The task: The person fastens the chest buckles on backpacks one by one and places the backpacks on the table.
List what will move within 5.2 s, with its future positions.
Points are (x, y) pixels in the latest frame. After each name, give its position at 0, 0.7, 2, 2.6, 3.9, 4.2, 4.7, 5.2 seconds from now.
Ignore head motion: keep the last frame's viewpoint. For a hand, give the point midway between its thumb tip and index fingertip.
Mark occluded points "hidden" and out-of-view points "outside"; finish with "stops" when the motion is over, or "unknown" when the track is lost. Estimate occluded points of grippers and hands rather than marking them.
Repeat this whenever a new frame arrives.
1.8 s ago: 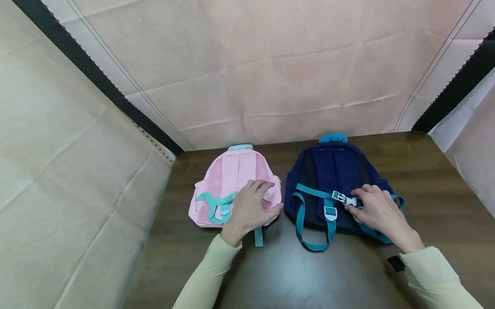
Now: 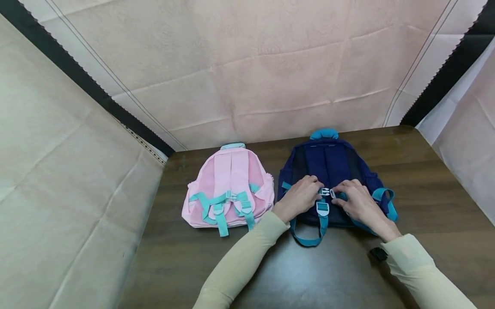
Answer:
left hand: (321, 192) (320, 188) (320, 186) (322, 187) (321, 194) (307, 199) (258, 196) (228, 194)
right hand: (330, 197) (333, 190) (335, 188) (334, 187) (330, 192) (315, 189) (273, 195) (242, 201)

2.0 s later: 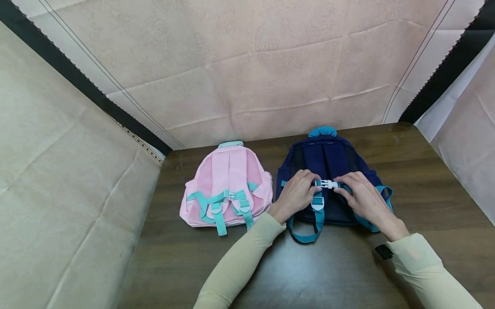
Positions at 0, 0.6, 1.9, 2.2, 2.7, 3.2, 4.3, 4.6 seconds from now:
left hand: (319, 185) (321, 185) (320, 192) (306, 198) (256, 195) (226, 193) (214, 191) (214, 190)
right hand: (334, 186) (333, 186) (329, 190) (314, 187) (271, 194) (241, 200) (229, 196) (229, 192)

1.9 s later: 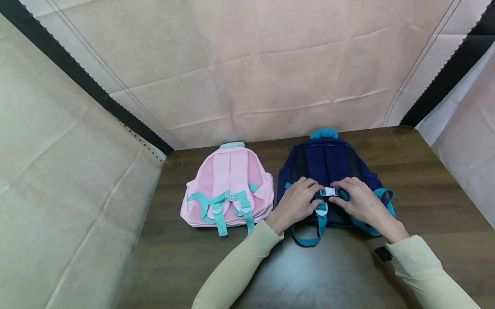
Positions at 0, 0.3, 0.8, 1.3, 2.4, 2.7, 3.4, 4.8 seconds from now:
left hand: (321, 194) (307, 199) (257, 196) (227, 194) (215, 191) (215, 190) (216, 191) (221, 191)
right hand: (330, 192) (315, 189) (272, 195) (242, 201) (230, 197) (230, 192) stops

